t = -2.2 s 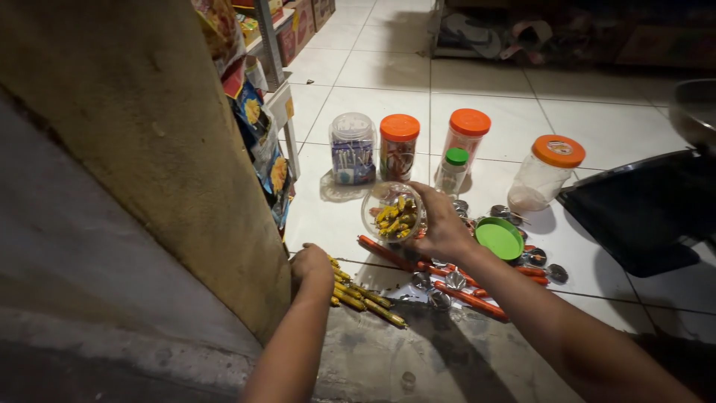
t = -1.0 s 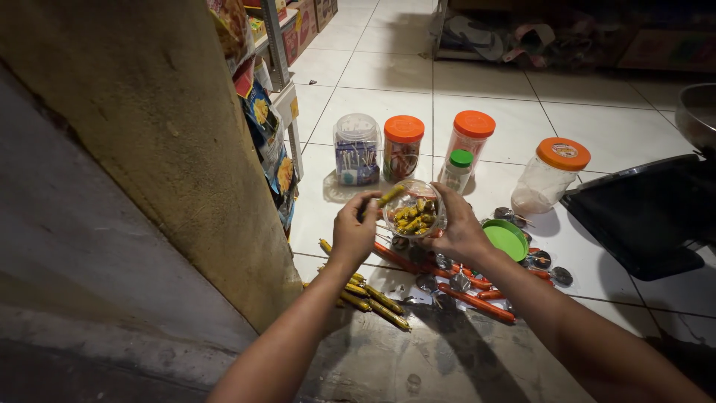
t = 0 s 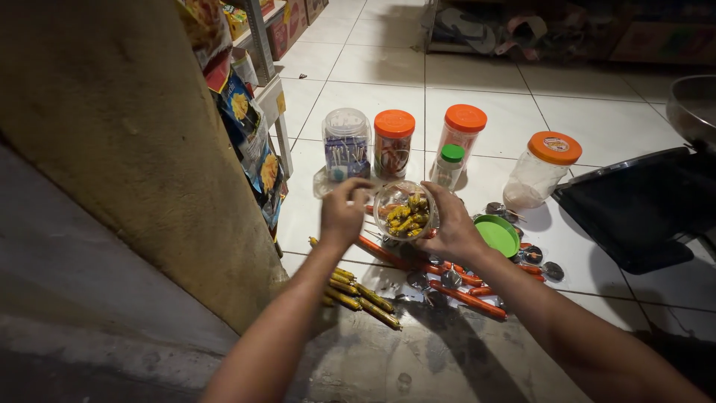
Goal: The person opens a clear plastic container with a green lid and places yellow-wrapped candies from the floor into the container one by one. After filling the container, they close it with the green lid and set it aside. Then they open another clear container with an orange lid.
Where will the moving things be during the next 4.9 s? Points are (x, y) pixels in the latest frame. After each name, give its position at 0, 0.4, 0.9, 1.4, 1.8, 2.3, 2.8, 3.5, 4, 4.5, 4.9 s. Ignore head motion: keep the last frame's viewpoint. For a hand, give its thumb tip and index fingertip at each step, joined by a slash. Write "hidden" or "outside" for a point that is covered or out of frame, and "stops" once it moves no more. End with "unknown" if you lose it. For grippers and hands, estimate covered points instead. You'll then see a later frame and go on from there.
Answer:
tall clear plastic container: (405, 212) (403, 212) (404, 210) (415, 206) (417, 208) (418, 221) (408, 212) (411, 214) (429, 202) (434, 200) (430, 213)
yellow-wrapped candy stick: (315, 243) (317, 245) (341, 239) (362, 198) (406, 198) hidden hidden hidden hidden hidden hidden
yellow-wrapped candy stick: (343, 273) (343, 273) (343, 273) (343, 273) (343, 273) (343, 273) (343, 273) (352, 270) (358, 218) (433, 196) hidden
left hand: (362, 192)/(370, 187) (336, 254)/(330, 245) (353, 240)/(345, 231) (336, 201)/(350, 201) (395, 203)/(397, 192) (405, 224)/(410, 210) (349, 214)/(346, 214) (333, 271)/(337, 264) (338, 216)/(340, 221) (394, 193)/(393, 192) (414, 200)/(421, 195)
right hand: (414, 242)/(424, 184) (410, 247)/(422, 186) (414, 243)/(424, 184) (419, 238)/(437, 176) (422, 238)/(437, 179) (424, 247)/(428, 189) (417, 242)/(428, 184) (422, 249)/(434, 186) (430, 236)/(452, 175) (432, 237)/(456, 173) (432, 240)/(444, 181)

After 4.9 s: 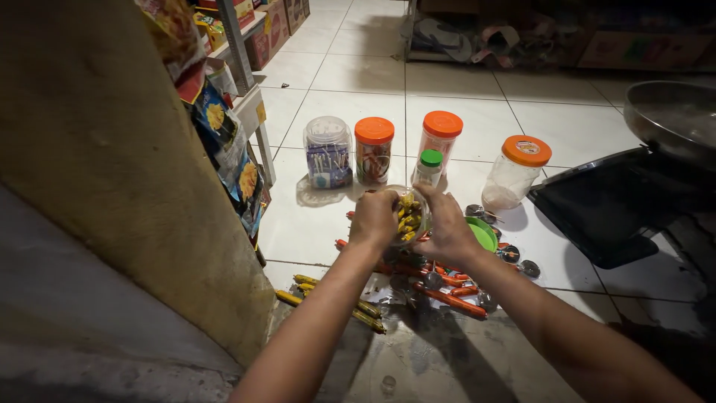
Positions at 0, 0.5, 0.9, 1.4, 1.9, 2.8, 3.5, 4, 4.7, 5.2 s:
yellow-wrapped candy stick: (308, 280) (308, 280) (319, 287) (323, 280) (337, 214) hidden hidden hidden hidden hidden
yellow-wrapped candy stick: (368, 308) (368, 308) (368, 308) (368, 308) (368, 308) (368, 308) (365, 303) (376, 273) (365, 213) (407, 203)
left hand: (392, 205)/(398, 200) (362, 218)/(363, 214) (306, 284)/(311, 271) (313, 284)/(308, 280) (329, 221)/(329, 222) (401, 214)/(410, 204) (355, 296)/(363, 287) (365, 275)/(362, 265) (347, 199)/(355, 199) (407, 205)/(406, 199)
right hand: (410, 243)/(419, 186) (406, 248)/(415, 187) (402, 250)/(414, 189) (406, 251)/(420, 188) (404, 246)/(432, 179) (403, 244)/(414, 190) (407, 251)/(420, 190) (415, 244)/(426, 185) (409, 245)/(431, 181) (413, 245)/(421, 187)

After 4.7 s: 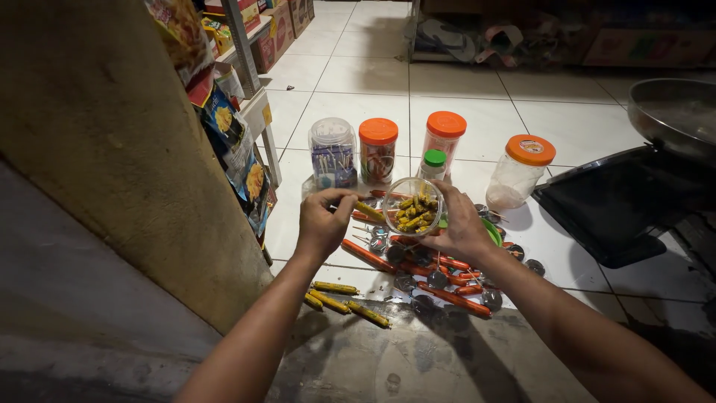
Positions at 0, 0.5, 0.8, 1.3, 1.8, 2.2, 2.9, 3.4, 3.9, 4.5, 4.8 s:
tall clear plastic container: (413, 207) (414, 215) (412, 218) (398, 219) (396, 219) (402, 210) (401, 218) (398, 214) stops
yellow-wrapped candy stick: (368, 210) (410, 200) hidden hidden hidden hidden hidden hidden hidden hidden hidden
yellow-wrapped candy stick: (335, 288) (335, 288) (335, 288) (335, 288) (338, 285) (344, 240) (396, 216) hidden hidden hidden hidden
yellow-wrapped candy stick: (369, 315) (369, 315) (369, 315) (369, 315) (369, 315) (369, 315) (369, 315) (369, 315) (368, 314) (368, 258) (366, 206)
left hand: (351, 198)/(359, 197) (410, 203)/(409, 197) (406, 207)/(412, 199) (353, 244)/(347, 243) (328, 289)/(323, 283) (336, 248)/(340, 254) (401, 217)/(396, 204) (363, 207)/(367, 196) (357, 315)/(358, 297) (351, 248)/(354, 252) (342, 198)/(349, 201)
right hand: (412, 243)/(434, 179) (416, 243)/(424, 186) (410, 244)/(420, 188) (409, 252)/(417, 192) (407, 253)/(416, 193) (406, 245)/(424, 184) (405, 247)/(416, 191) (407, 247)/(418, 188) stops

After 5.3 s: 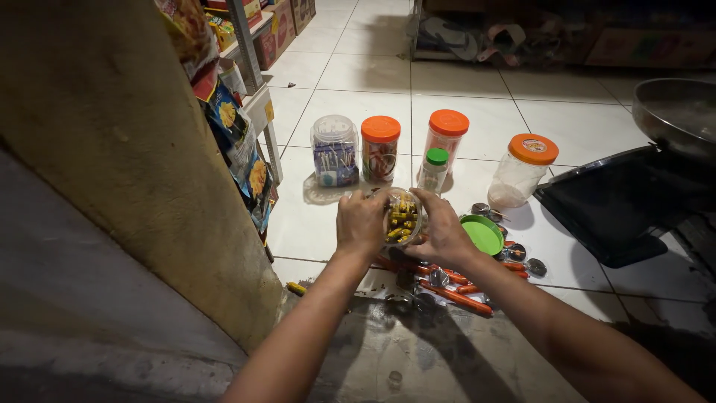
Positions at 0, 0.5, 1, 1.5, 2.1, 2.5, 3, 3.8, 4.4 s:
yellow-wrapped candy stick: (334, 301) (334, 301) (337, 301) (357, 250) (374, 202) (406, 210) hidden hidden hidden
yellow-wrapped candy stick: (296, 289) (296, 289) (296, 289) (296, 289) (296, 289) (296, 289) (296, 289) (330, 270) (399, 220)
left hand: (387, 209)/(389, 198) (344, 215)/(344, 207) (328, 305)/(329, 293) (357, 259)/(354, 254) (355, 202)/(362, 200) (403, 215)/(395, 197) (361, 211)/(361, 209) (326, 268)/(325, 262) (386, 214)/(381, 202)

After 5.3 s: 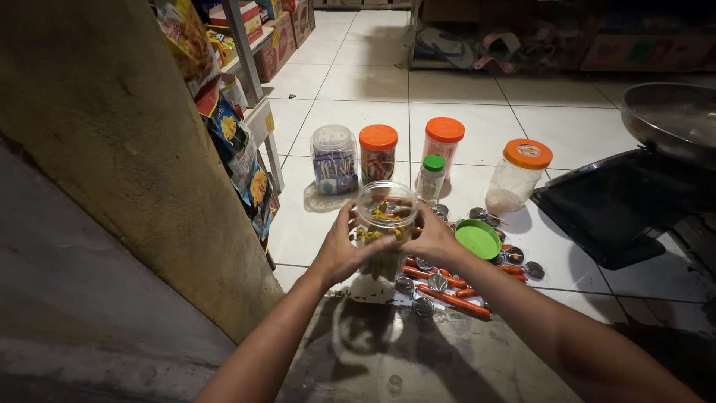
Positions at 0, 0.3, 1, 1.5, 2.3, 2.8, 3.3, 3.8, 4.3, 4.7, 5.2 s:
tall clear plastic container: (384, 232) (370, 243) (380, 230) (397, 229) (389, 235) (386, 241) (387, 242) (389, 243) (389, 242) (391, 243) (390, 230)
large green lid: (478, 240) (478, 240) (469, 233) (457, 170) (395, 200) (398, 214) (401, 218) (400, 221) (401, 215) (404, 216) (387, 187)
left hand: (390, 243)/(354, 200) (384, 249)/(357, 208) (397, 244)/(362, 205) (413, 246)/(377, 198) (404, 245)/(378, 202) (403, 259)/(375, 202) (403, 264)/(376, 202) (403, 267)/(386, 205) (410, 260)/(378, 199) (415, 262)/(377, 201) (402, 225)/(371, 190)
right hand: (389, 250)/(401, 201) (382, 261)/(383, 214) (449, 253)/(474, 209) (463, 155)/(472, 161) (386, 223)/(402, 183) (391, 247)/(378, 193) (400, 259)/(384, 190) (391, 256)/(377, 197) (387, 246)/(382, 188) (391, 244)/(388, 188) (422, 186)/(419, 169)

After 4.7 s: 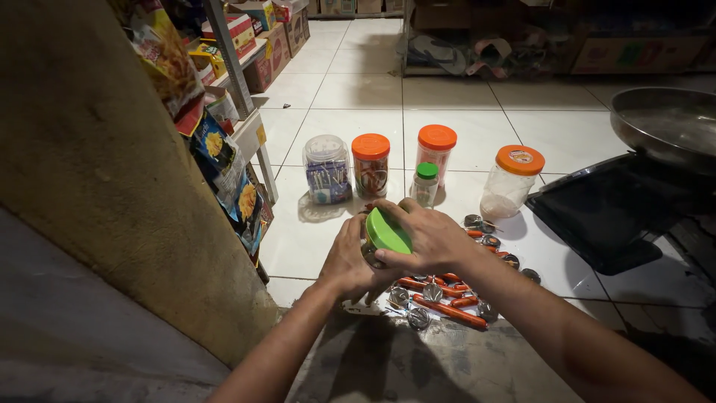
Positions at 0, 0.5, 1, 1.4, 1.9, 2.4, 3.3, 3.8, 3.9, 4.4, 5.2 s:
tall clear plastic container: (376, 260) (373, 247) (397, 243) (449, 190) (468, 171) (464, 163) stops
large green lid: (388, 233) (370, 203) (396, 198) (458, 152) (473, 143) stops
empty clear jar with labeled orange lid: (510, 184) (510, 184) (510, 184) (510, 184) (510, 184) (510, 184) (507, 185) (486, 184) (475, 185) (408, 239) (404, 252)
left hand: (405, 276)/(366, 213) (389, 239)/(359, 202) (412, 237)/(390, 198) (426, 186)/(412, 179) (452, 178)/(442, 164) (462, 177)/(446, 171) (436, 184)/(435, 184) (496, 208)/(451, 164) (502, 217)/(456, 160) (437, 250)/(416, 196) (419, 269)/(415, 203)
right hand: (378, 258)/(376, 201) (409, 199)/(408, 180) (409, 255)/(404, 198) (455, 205)/(474, 162) (468, 181)/(488, 150) (460, 177)/(488, 152) (494, 168)/(529, 142) (492, 163)/(523, 131) (480, 162)/(497, 141) (413, 200)/(430, 180) (436, 202)/(438, 195)

